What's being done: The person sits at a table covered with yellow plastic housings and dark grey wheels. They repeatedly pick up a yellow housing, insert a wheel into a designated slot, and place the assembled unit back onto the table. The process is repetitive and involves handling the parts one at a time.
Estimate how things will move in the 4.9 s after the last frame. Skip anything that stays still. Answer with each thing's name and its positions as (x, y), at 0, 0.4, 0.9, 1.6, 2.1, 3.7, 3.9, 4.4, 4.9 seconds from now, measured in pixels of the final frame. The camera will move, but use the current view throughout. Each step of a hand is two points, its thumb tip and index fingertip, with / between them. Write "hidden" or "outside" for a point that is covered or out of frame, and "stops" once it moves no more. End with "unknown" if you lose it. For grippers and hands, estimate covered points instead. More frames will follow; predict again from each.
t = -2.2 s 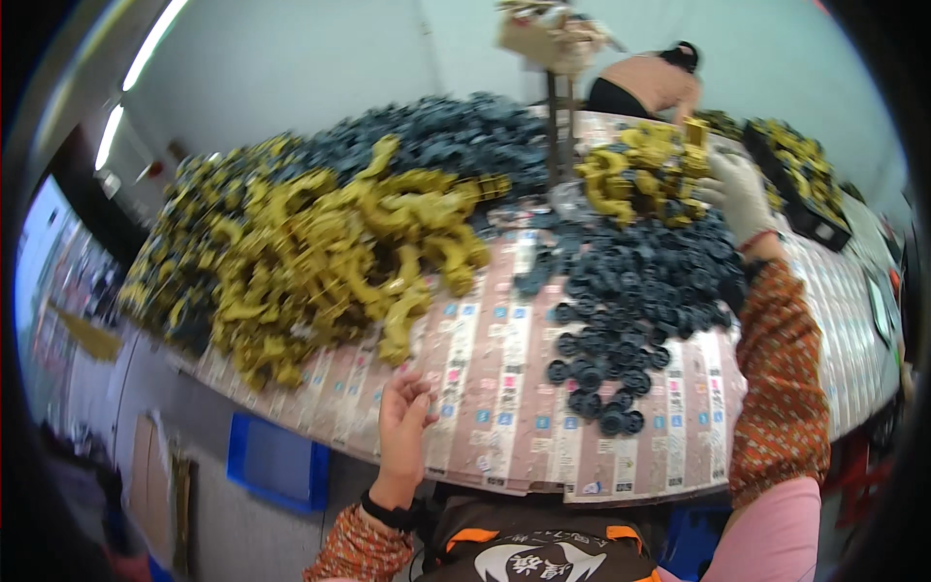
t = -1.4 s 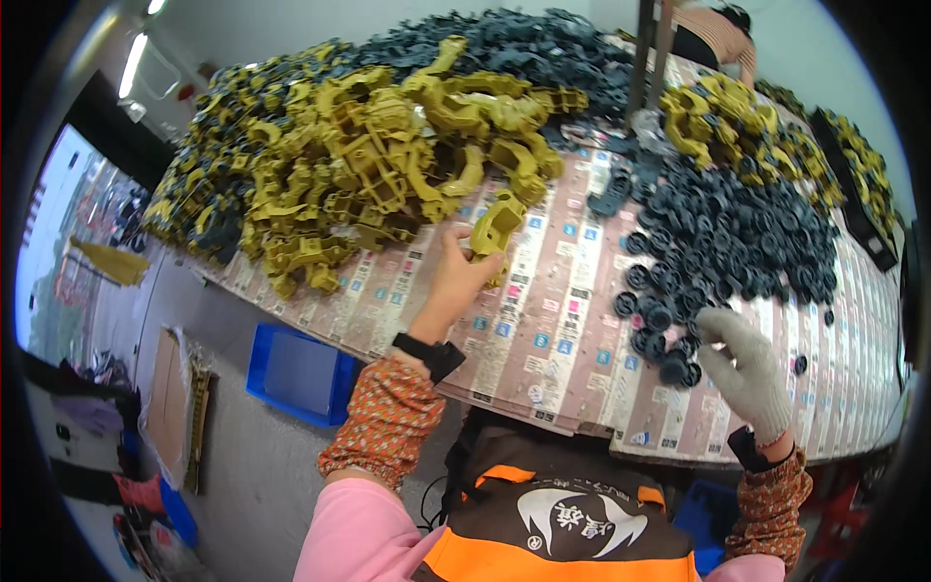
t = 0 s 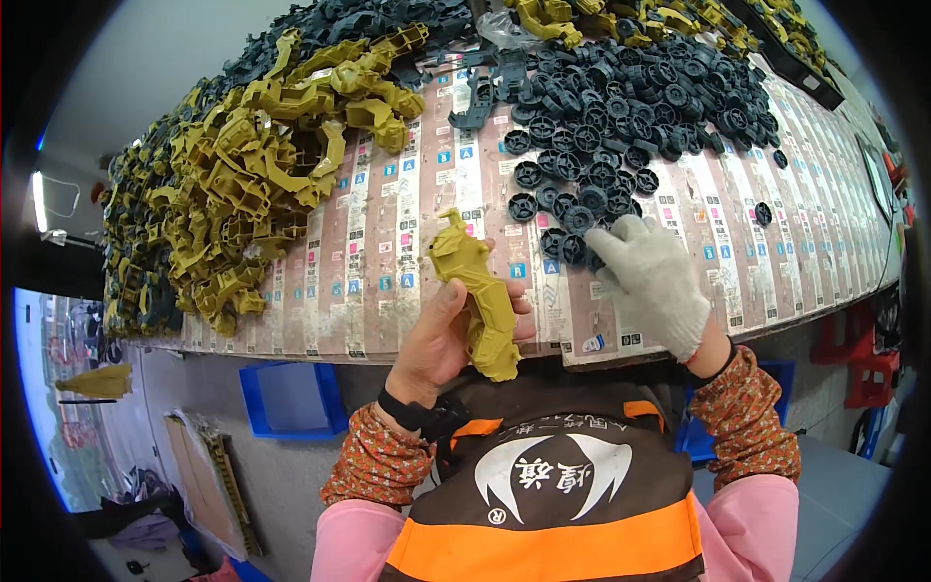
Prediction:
yellow plastic housing: (480, 295) (493, 301) (490, 318) (527, 340) (536, 340) (511, 307) (510, 309) (512, 304) (546, 314)
dark grey wheel: hidden (594, 280) (595, 302) (563, 286) (565, 295) (509, 250) (508, 252) (520, 261) hidden
dark grey wheel: hidden hidden (631, 255) (631, 255) (631, 255) (571, 333) (571, 337) (566, 343) hidden
left hand: (459, 286)/(490, 253) (490, 292)/(510, 274) (478, 291)/(500, 279) (516, 304)/(521, 284) (546, 320)/(519, 283) (506, 275)/(504, 265) (512, 281)/(491, 263) (537, 297)/(480, 254) (578, 324)/(542, 252)
right hand: (613, 270)/(604, 245) (606, 286)/(598, 260) (610, 299)/(605, 282) (574, 298)/(574, 273) (571, 319)/(570, 282) (579, 355)/(576, 320) (578, 357)/(575, 321) (580, 368)/(572, 336) (607, 319)/(600, 273)

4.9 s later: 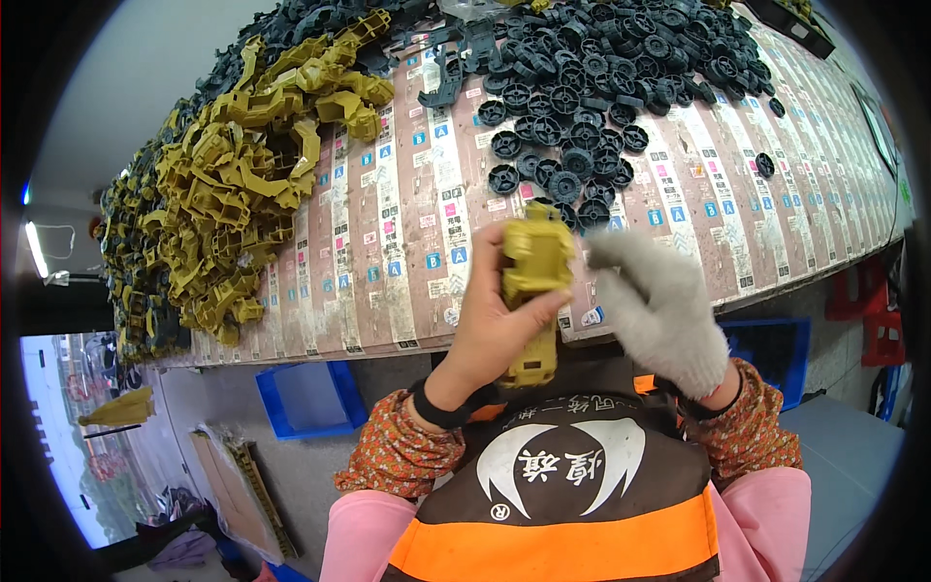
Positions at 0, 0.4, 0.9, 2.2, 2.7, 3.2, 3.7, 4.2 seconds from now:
yellow plastic housing: (535, 291) (561, 297) (501, 265) (551, 290) (558, 303) (518, 283) (489, 265) (495, 266)
dark grey wheel: hidden hidden hidden (516, 245) (530, 263) (482, 229) (460, 228) (438, 226)
dark grey wheel: (764, 166) (764, 166) (764, 166) (589, 230) (559, 224) (531, 219) (475, 191) (488, 193)
dark grey wheel: hidden hidden hidden hidden hidden (614, 144) (577, 258) (555, 291)
left hand: (571, 299)/(526, 225) (471, 278)/(519, 228) (494, 241)/(508, 215) (571, 288)/(547, 251) (575, 315)/(542, 265) (529, 263)/(518, 240) (476, 236)/(490, 224) (500, 245)/(489, 223)
right hand: (602, 291)/(590, 242) (645, 267)/(636, 242) (774, 161)/(777, 153) (591, 254)/(591, 219) (607, 286)/(593, 248) (616, 160)/(631, 155) (585, 263)/(587, 242) (575, 313)/(564, 274)

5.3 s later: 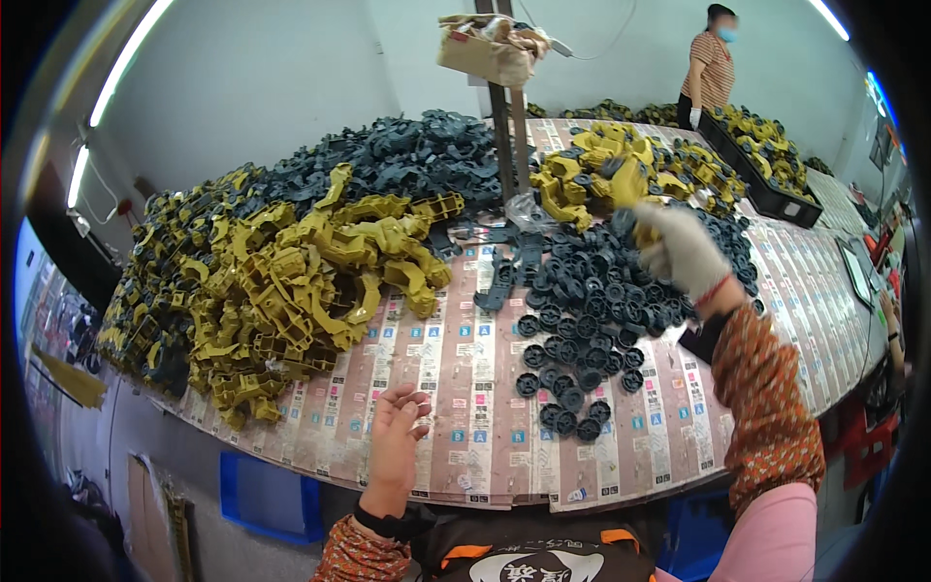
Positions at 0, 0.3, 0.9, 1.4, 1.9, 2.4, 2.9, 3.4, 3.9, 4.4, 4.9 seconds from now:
yellow plastic housing: hidden hidden (284, 285) (417, 394) (457, 432) (501, 468) (534, 478) (558, 500) (505, 469) (510, 462) (510, 461)
dark grey wheel: hidden hidden hidden hidden (565, 385) (561, 424) (568, 444) (542, 432) (518, 419) (515, 411) (515, 410)
dark grey wheel: hidden hidden hidden hidden hidden hidden (602, 411) (602, 411) (584, 444) (558, 480) (558, 478)
left hand: (411, 404)/(408, 387) (348, 395)/(345, 382) (311, 296)/(261, 290) (395, 389)/(419, 370) (449, 424)/(470, 407) (499, 448)/(514, 430) (553, 477)/(537, 446) (568, 514)/(543, 481) (508, 446)/(518, 443) (506, 439)/(514, 433) (511, 443)/(511, 429)
right hand: (640, 205)/(641, 230) (653, 139)/(647, 142) (606, 386)/(597, 362) (633, 389)/(626, 373) (588, 407)/(572, 392) (569, 441)/(560, 412) (576, 456)/(567, 430) (586, 502)/(583, 481) (591, 448)/(591, 428) (558, 490)/(557, 471) (562, 490)/(559, 466)

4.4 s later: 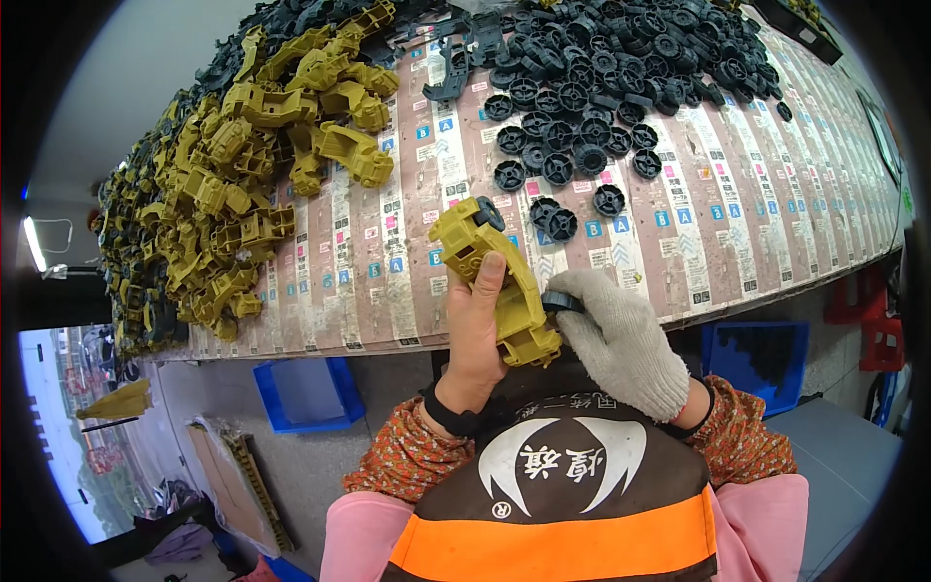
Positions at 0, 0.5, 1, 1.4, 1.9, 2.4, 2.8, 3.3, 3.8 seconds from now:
yellow plastic housing: (498, 284) (496, 282) (511, 283) (556, 291) (538, 272) (500, 290) (534, 305) (551, 310) (516, 294)
dark grey wheel: (561, 301) (563, 298) (535, 291) (511, 285) (481, 277) hidden hidden hidden (481, 253)
dark grey wheel: (610, 199) (610, 199) (610, 199) (610, 199) (610, 199) (611, 206) (573, 246) (551, 245) (530, 244)
left hand: (484, 253)/(497, 245) (490, 256)/(491, 240) (536, 287)/(499, 241) (568, 308)/(546, 253) (492, 278)/(504, 234) (487, 260)/(505, 244) (547, 291)/(517, 238) (571, 317)/(531, 244) (534, 273)/(495, 225)
right hand: (567, 315)/(561, 289) (573, 314)/(564, 282) (574, 353)/(565, 307) (612, 278)/(600, 223) (588, 301)/(587, 288) (614, 206)/(621, 188) (575, 264)/(570, 233) (592, 295)/(581, 264) (610, 169)/(601, 152)

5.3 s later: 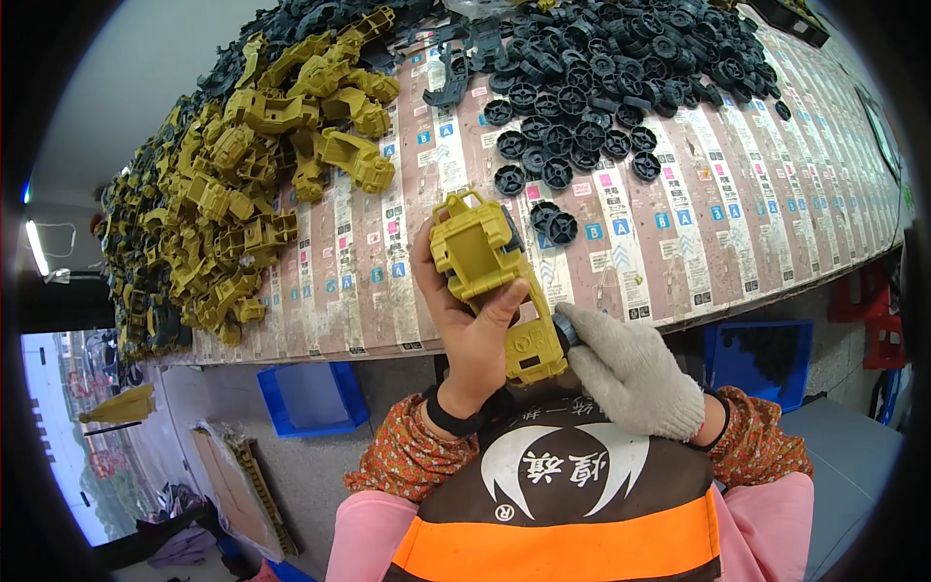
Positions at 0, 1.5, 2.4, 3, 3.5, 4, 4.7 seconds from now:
yellow plastic housing: (358, 160) (358, 160) (368, 199) (435, 289) (503, 299) (529, 317) (468, 294)
dark grey wheel: (509, 180) (509, 180) (509, 180) (505, 213) (527, 244) (500, 239) (463, 232)
dark grey wheel: hidden hidden hidden hidden hidden (564, 227) (547, 282)
left hand: (522, 278)/(436, 218) (276, 257)/(265, 251) (362, 191)/(373, 178) (424, 257)/(440, 235) (517, 284)/(485, 243) (550, 322)/(519, 262) (454, 262)/(459, 244)
right hand: (581, 359)/(569, 313) (540, 26)/(530, 16) (535, 173)/(528, 165) (513, 218)/(508, 201) (540, 262)/(532, 229) (571, 296)/(565, 273) (548, 292)/(543, 270)

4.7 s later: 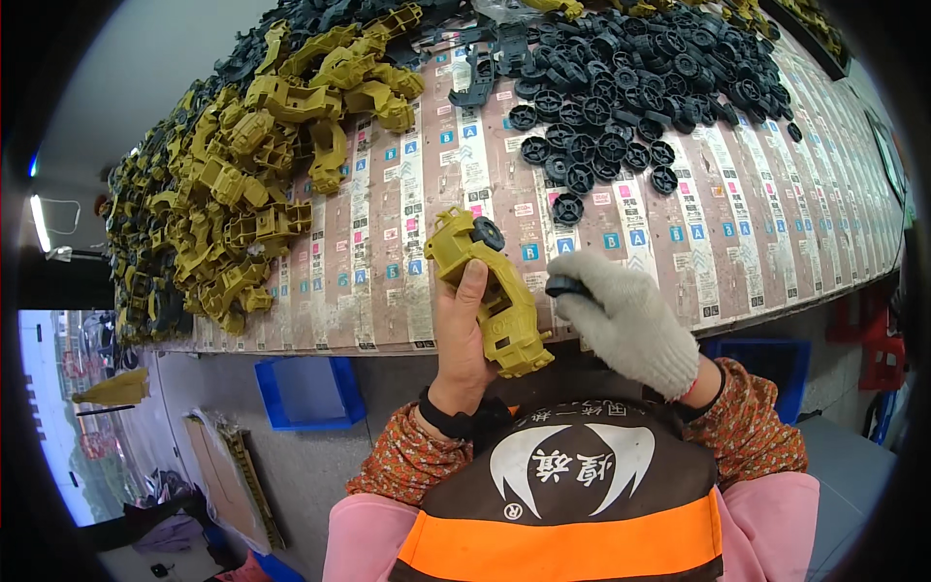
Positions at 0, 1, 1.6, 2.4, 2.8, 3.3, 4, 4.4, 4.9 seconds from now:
yellow plastic housing: (490, 294) (493, 289) (524, 329) (529, 301) (546, 334) (559, 334) (536, 302) (529, 287) (525, 282)
dark grey wheel: (567, 287) hidden hidden hidden hidden (529, 297) hidden hidden (466, 242)
dark grey wheel: (567, 208) (567, 208) (582, 234) (605, 267) (591, 251) (594, 287) (561, 230) (537, 211) (529, 209)
dark grey wheel: (663, 180) (663, 180) (663, 180) (663, 180) (663, 180) (663, 180) (661, 181) (596, 287) (587, 312)
left hand: (477, 262)/(480, 244) (502, 273)/(459, 231) (540, 316)/(526, 271) (515, 275)/(500, 230) (549, 305)/(517, 240) (576, 330)/(536, 251) (543, 278)/(503, 220) (531, 263)/(481, 212) (538, 263)/(456, 207)
right hand: (568, 297)/(564, 275) (579, 278)/(565, 260) (586, 235)/(584, 212) (597, 283)/(596, 244) (581, 268)/(580, 234) (587, 314)/(587, 268) (658, 181)/(672, 170) (599, 303)/(590, 274) (598, 331)/(582, 290)

